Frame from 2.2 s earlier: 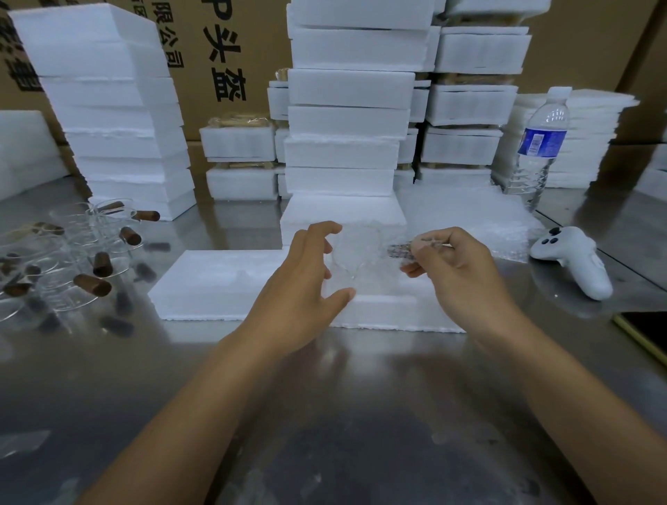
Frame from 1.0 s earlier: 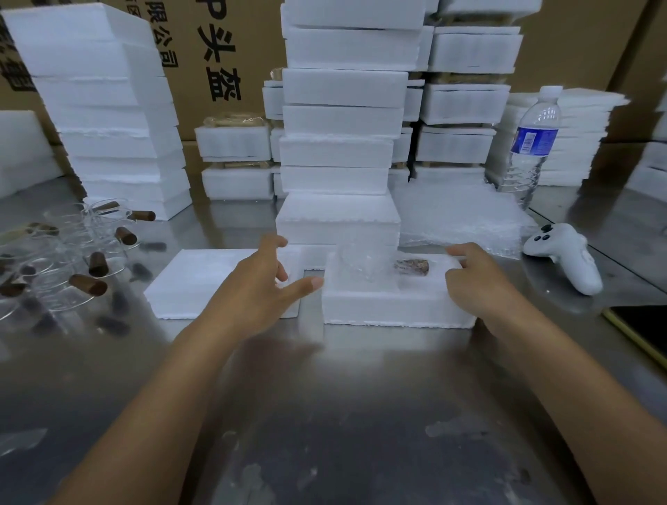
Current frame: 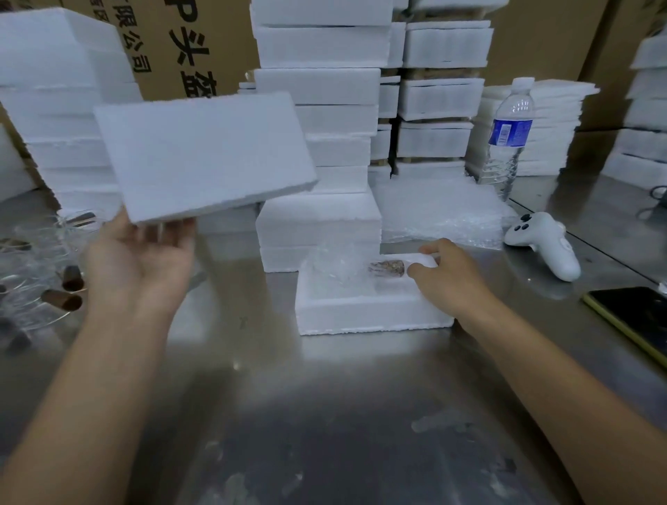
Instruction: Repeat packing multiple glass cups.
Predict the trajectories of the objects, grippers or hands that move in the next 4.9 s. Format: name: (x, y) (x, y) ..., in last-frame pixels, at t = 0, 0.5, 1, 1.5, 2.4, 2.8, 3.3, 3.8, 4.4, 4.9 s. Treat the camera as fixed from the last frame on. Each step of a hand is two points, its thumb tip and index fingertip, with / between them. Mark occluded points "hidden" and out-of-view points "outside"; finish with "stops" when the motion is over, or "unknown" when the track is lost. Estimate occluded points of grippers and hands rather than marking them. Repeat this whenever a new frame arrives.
white foam box base: (373, 302) (331, 315) (331, 315) (331, 315) (331, 315) (330, 320) (330, 320) (328, 318) (331, 308) (330, 232)
white foam box lid: (206, 156) (310, 211) (331, 227) (338, 254) (335, 262) (331, 265) (330, 270) (328, 269) (330, 248) (330, 175)
left hand: (154, 196)/(147, 179) (244, 240)/(245, 223) (225, 213)/(232, 184) (257, 228)/(256, 229) (258, 232)/(256, 228) (258, 238)/(269, 220) (260, 243)/(270, 258) (261, 240)/(274, 253) (252, 222)/(266, 237) (219, 224)/(251, 233)
right hand: (408, 261)/(416, 247) (423, 210)/(401, 227) (416, 207)/(408, 246) (413, 227)/(406, 248) (405, 230)/(415, 259) (400, 235)/(407, 264) (393, 237)/(390, 272) (378, 261)/(371, 279) (389, 245)/(371, 251) (399, 175)/(376, 182)

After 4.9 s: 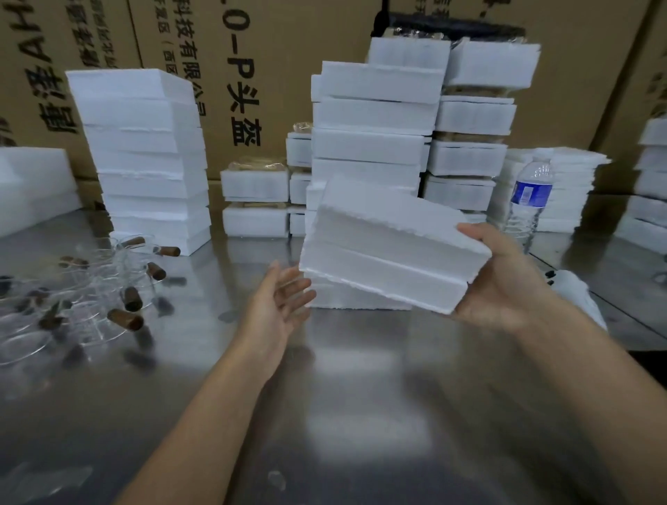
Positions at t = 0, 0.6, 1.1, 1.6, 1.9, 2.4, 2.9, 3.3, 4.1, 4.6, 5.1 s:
white foam box base: (381, 277) (368, 240) (365, 247) (370, 246) stops
white foam box lid: (396, 231) (366, 201) (365, 211) (370, 207) stops
white foam box lid: (131, 84) (131, 84) (131, 84) (131, 84) (131, 84) (131, 84) (131, 84) hidden hidden (169, 85) (240, 193)
white foam box base: (137, 112) (137, 112) (137, 112) (137, 112) (137, 112) (137, 112) (137, 112) hidden hidden (176, 137) (249, 264)
left hand: (277, 261)/(305, 271) (289, 262)/(314, 267) (297, 262)/(322, 270) (286, 260)/(305, 266) (287, 269)/(301, 270) (235, 207)/(234, 199) unknown
right hand: (451, 234)/(425, 236) (399, 188)/(411, 207) (408, 191)/(409, 206) (383, 296)/(386, 274) (313, 316)/(309, 314) (301, 316)/(301, 315) unknown

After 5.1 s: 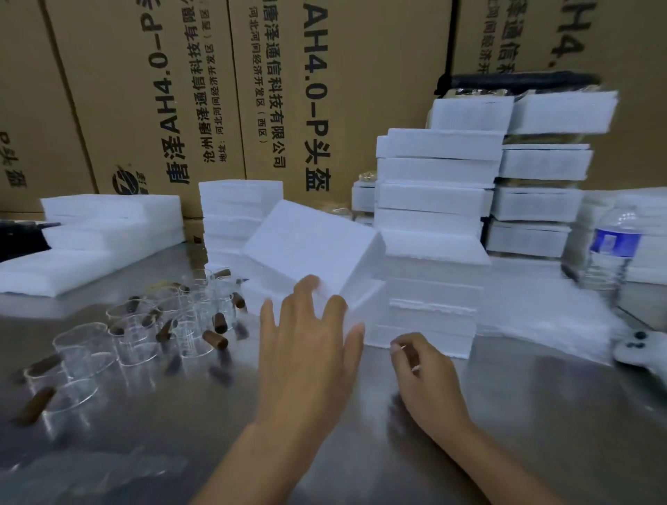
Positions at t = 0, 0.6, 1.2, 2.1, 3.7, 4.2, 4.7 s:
white foam box lid: (316, 247) (398, 329) (406, 318) (310, 339) hidden hidden (296, 354)
white foam box base: (318, 304) (389, 384) (437, 395) (484, 388) (451, 385) stops
glass cup with wooden handle: (194, 333) (194, 333) (194, 333) (194, 333) (196, 335) (192, 330) (324, 268)
left hand: (350, 336)/(334, 323) (474, 426)/(450, 418) (431, 384)/(440, 347) (282, 316)/(220, 314) unknown
right hand: (393, 345)/(388, 351) (457, 359)/(457, 354) (468, 376)/(457, 343) (523, 363)/(527, 361) (207, 334)/(227, 344) (214, 324)/(221, 333) (367, 283)/(353, 295)

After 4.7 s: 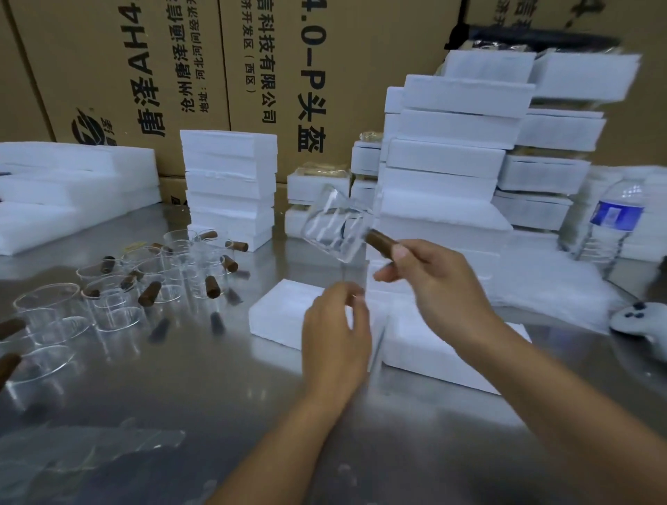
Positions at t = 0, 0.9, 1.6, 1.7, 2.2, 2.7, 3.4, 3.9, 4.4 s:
white foam box lid: (302, 319) (373, 331) stops
glass cup with wooden handle: (339, 225) (405, 274) (416, 276) (416, 277) (404, 270) (330, 247) (448, 300) (520, 256) (567, 251)
clear bubble wrap sheet: (547, 276) (547, 276) (551, 274) (552, 274) (574, 231) (412, 329) (446, 370) (438, 356) (400, 355)
left hand: (357, 293)/(367, 293) (402, 264)/(394, 262) (416, 270)/(396, 258) (417, 270)/(395, 259) (394, 259)/(394, 259) (300, 235)/(334, 237) (470, 300)/(438, 259) (508, 354)/(491, 319) (481, 340)/(477, 350)
right hand: (390, 242)/(377, 254) (526, 264)/(523, 259) (517, 293)/(513, 297) (520, 290)/(519, 297) (583, 254)/(583, 254) (405, 376)/(401, 371) (479, 315)/(459, 301) (535, 290)/(525, 287) (562, 285)/(549, 284)

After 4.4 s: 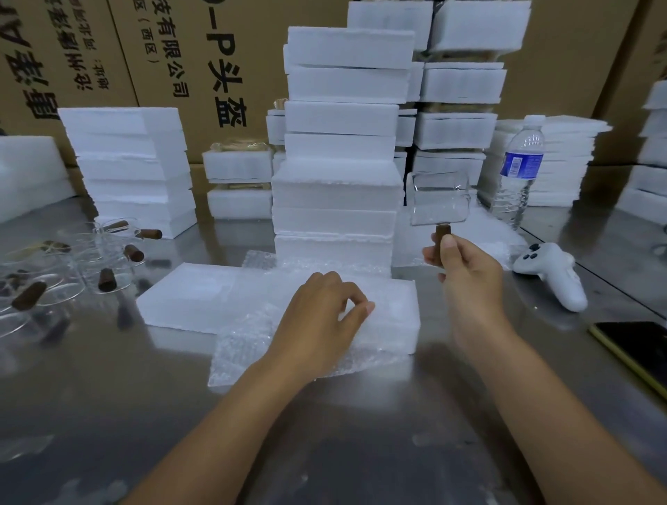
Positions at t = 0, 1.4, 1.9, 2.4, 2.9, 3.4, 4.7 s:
glass cup with wooden handle: (438, 199) (351, 244) (340, 243) (315, 274) (281, 261) (343, 281) (342, 284)
clear bubble wrap sheet: (297, 323) (325, 248) (351, 266) (351, 285) (322, 245) (386, 260) (359, 238)
left hand: (372, 297)/(370, 307) (364, 269)/(357, 240) (315, 255)/(309, 247) (334, 260)/(346, 247) (280, 240)/(308, 238) (356, 281)/(354, 261) (370, 291)/(344, 270)
right hand: (447, 234)/(432, 234) (370, 273)/(368, 291) unknown

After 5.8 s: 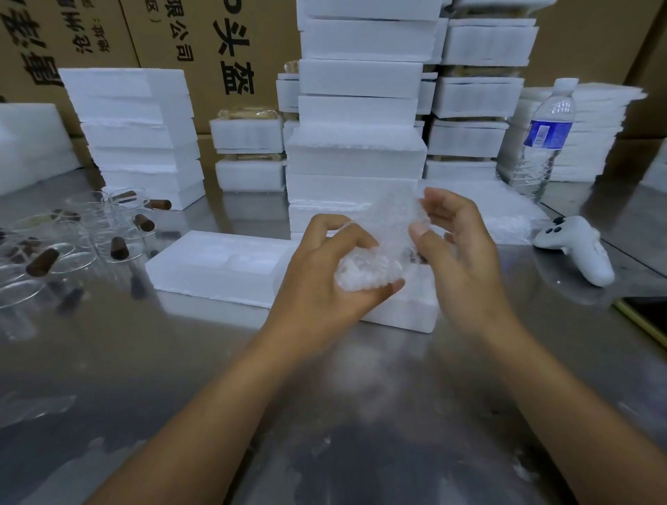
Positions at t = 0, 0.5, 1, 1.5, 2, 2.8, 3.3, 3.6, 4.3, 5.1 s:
white foam box lid: (220, 268) (220, 268) (220, 268) (220, 268) (220, 268) (208, 262) (254, 190) (197, 164) (383, 234) (388, 246)
glass cup with wooden handle: (371, 256) (374, 252) (364, 251) (342, 239) (342, 246) (356, 264) (356, 264) (356, 264) hidden hidden
clear bubble wrap sheet: (380, 242) (362, 247) (357, 246) (335, 238) (338, 246) (364, 269) (364, 269) (364, 269) (364, 269) hidden
left hand: (408, 283)/(384, 254) (413, 283)/(368, 196) (391, 279)/(370, 253) (365, 251)/(313, 196) (349, 260)/(324, 214) (278, 252)/(273, 236) (248, 179)/(221, 146) (144, 198)/(149, 173) (291, 205)/(306, 194) (303, 219)/(317, 213)
right hand: (411, 223)/(415, 194) (377, 246)/(380, 229) (425, 211)/(405, 214) (398, 238)/(398, 230) (388, 261)/(390, 258) (442, 264)/(444, 238) (439, 257)/(450, 238) (430, 260)/(443, 240) (463, 205)/(449, 209) (450, 222)/(445, 218)

